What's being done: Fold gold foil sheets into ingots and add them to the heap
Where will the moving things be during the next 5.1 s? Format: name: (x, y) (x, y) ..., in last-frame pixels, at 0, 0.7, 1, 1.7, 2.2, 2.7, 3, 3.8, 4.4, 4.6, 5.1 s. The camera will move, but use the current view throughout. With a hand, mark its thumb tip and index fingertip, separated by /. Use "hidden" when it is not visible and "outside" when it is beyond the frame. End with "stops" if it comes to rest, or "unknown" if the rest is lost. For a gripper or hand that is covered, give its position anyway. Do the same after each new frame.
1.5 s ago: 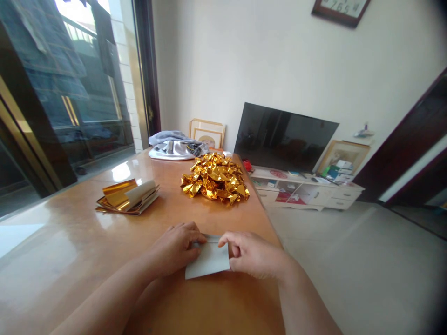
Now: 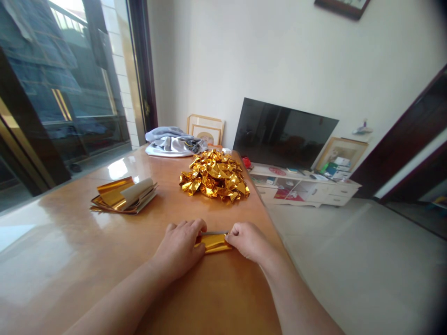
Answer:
left hand: (200, 244)/(204, 236) (200, 245)/(202, 240) (202, 243)/(204, 244) (209, 245)/(211, 253) (207, 245)/(207, 253) (195, 244)/(202, 235) (196, 244)/(204, 236) (198, 249)/(213, 247) stops
right hand: (228, 239)/(233, 244) (228, 237)/(233, 242) (229, 237)/(234, 242) (230, 231)/(231, 237) (220, 252)/(224, 256) (221, 256)/(224, 254) (221, 257)/(223, 254) (220, 267)/(223, 253) (222, 259)/(220, 240) (205, 272)/(208, 247) (213, 284)/(223, 251)

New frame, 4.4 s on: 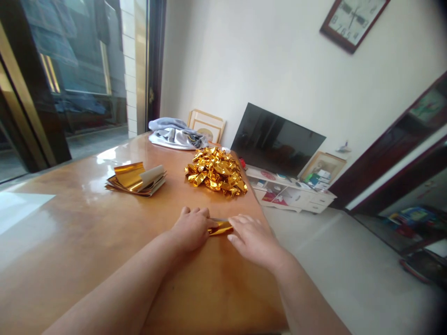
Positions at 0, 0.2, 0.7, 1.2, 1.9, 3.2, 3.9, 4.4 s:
left hand: (209, 229)/(219, 230) (209, 230)/(218, 229) (208, 230)/(217, 231) (209, 229)/(218, 231) (200, 226)/(214, 226) (211, 224)/(211, 226) stops
right hand: (230, 237)/(227, 224) (216, 246)/(216, 228) (222, 256)/(227, 234) (223, 241)/(218, 230) (205, 256)/(204, 237) (225, 227)/(223, 231) (229, 227)/(229, 230) (231, 228)/(228, 223)

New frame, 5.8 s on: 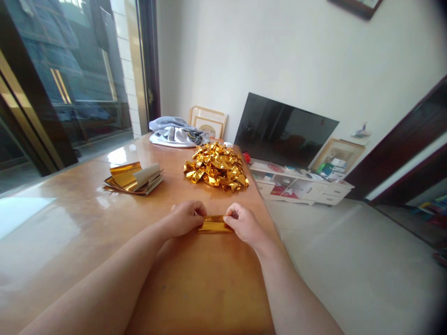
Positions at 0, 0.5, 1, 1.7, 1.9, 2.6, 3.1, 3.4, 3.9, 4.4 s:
gold foil sheet: (214, 224) (216, 215) (216, 215) (216, 214) (216, 213) (216, 214) (217, 216) (217, 222) (216, 227) (216, 227)
left hand: (203, 220)/(204, 219) (209, 213)/(208, 210) (209, 211)/(208, 211) (206, 208)/(211, 210) (207, 207)/(210, 210) (212, 208)/(209, 211) (209, 204)/(204, 213) (213, 216)/(212, 217) (217, 216)/(212, 223) (218, 215)/(212, 223)
right hand: (226, 218)/(228, 219) (230, 212)/(234, 212) (231, 210)/(235, 211) (232, 211)/(236, 210) (231, 211)/(235, 211) (231, 211)/(235, 211) (232, 211)/(236, 211) (228, 216)/(232, 216) (225, 219)/(229, 217) (223, 217)/(223, 219)

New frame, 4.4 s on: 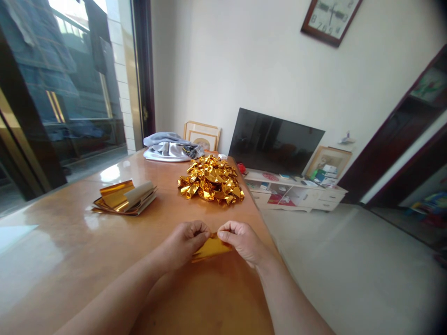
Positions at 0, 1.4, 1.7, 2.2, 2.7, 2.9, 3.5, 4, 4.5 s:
left hand: (213, 234)/(208, 243) (207, 242)/(204, 238) (199, 249)/(206, 248) (199, 255)/(202, 259) stops
right hand: (218, 236)/(219, 237) (223, 234)/(224, 222) (223, 238)/(222, 223) (224, 238)/(221, 222) (227, 240)/(222, 230) (225, 252)/(221, 246) (226, 248)/(222, 229) (227, 241)/(225, 220) (229, 240)/(227, 224)

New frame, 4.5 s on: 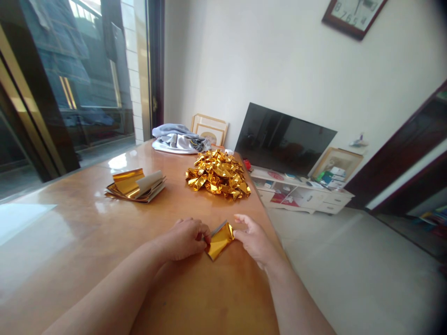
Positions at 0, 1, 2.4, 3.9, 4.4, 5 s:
right hand: (235, 233)/(234, 217) (227, 248)/(220, 242) (220, 240)/(223, 247) (217, 238)/(221, 243) (218, 239)/(221, 241) (221, 237)/(221, 240)

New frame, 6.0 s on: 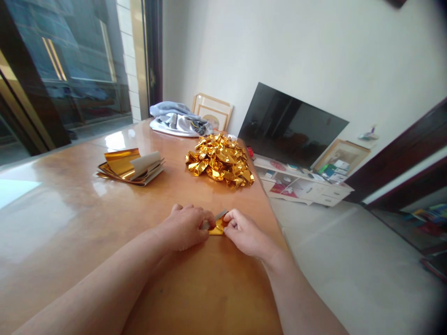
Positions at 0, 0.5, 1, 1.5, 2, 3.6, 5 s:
left hand: (204, 230)/(212, 229) (205, 230)/(213, 228) (206, 228)/(213, 229) (204, 232)/(214, 229) (203, 232)/(214, 230) (207, 227)/(212, 228) (212, 217)/(214, 218)
right hand: (225, 230)/(225, 225) (230, 235)/(228, 228) (225, 234)/(226, 228) (218, 234)/(224, 225) (214, 235)/(222, 231) (226, 233)/(225, 225) (224, 224)/(229, 228)

